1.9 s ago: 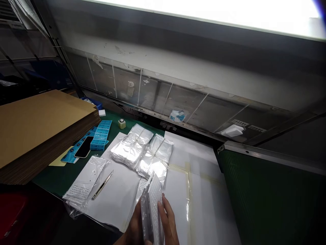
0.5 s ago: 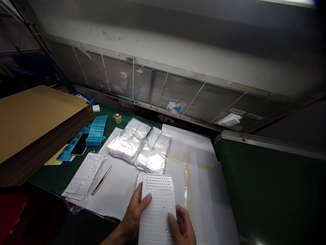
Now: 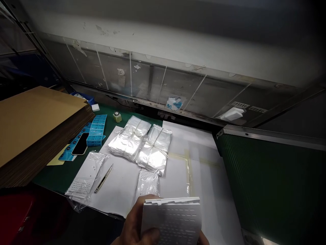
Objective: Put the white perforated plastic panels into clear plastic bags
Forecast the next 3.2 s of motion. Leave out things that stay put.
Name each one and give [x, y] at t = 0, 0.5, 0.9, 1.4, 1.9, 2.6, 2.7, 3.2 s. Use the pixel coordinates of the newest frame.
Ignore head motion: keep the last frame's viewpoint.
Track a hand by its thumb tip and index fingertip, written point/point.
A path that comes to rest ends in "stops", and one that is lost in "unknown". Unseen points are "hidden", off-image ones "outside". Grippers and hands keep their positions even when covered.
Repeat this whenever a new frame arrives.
stack of white perforated panels: [172, 222] [166, 209] [185, 212] [180, 211] [176, 207] [175, 197] [174, 190] [166, 184]
left hand: [157, 229]/[160, 205] [160, 186]/[161, 179] [163, 171]/[161, 168] [159, 165]/[157, 165] [162, 176]/[159, 169] [161, 164]/[157, 166] [161, 162]/[158, 165] [155, 152]/[155, 153]

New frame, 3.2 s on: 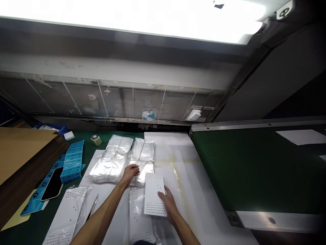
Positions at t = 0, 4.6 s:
stack of white perforated panels: [155, 195] [154, 214]
clear plastic bag: [142, 167] [154, 215]
left hand: [139, 166]/[139, 167] outside
right hand: [160, 190]/[163, 184] [159, 202]/[155, 197]

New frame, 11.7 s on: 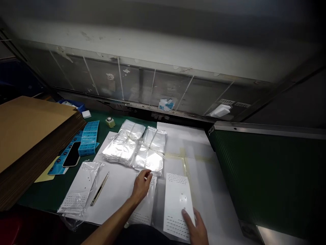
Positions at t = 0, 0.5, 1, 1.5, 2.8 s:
stack of white perforated panels: [170, 211] [188, 212] [186, 208] [168, 181] [169, 211]
clear plastic bag: hidden [151, 155] [153, 156] [157, 155] [159, 165]
left hand: [152, 174]/[152, 172] [158, 169]/[156, 168] [158, 164]/[158, 166] [158, 161]/[154, 163] [149, 173]/[152, 169]

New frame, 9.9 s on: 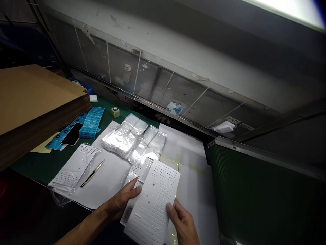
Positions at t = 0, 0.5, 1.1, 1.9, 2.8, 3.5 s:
stack of white perforated panels: [143, 191] [147, 202] [172, 200] [174, 203] [174, 204] [173, 198]
single white perforated panel: [153, 203] [147, 202] [170, 199] [173, 203] [173, 203] [173, 198]
left hand: [143, 186]/[150, 175] [146, 189]/[149, 182] [155, 167]/[153, 164] [154, 159]/[155, 156] [153, 166]/[151, 165] [152, 152]/[151, 154]
right hand: [167, 201]/[161, 196] [157, 206]/[157, 199] [174, 209]/[175, 206] [178, 208]/[179, 206] [178, 211]/[181, 206] [182, 203]/[186, 197]

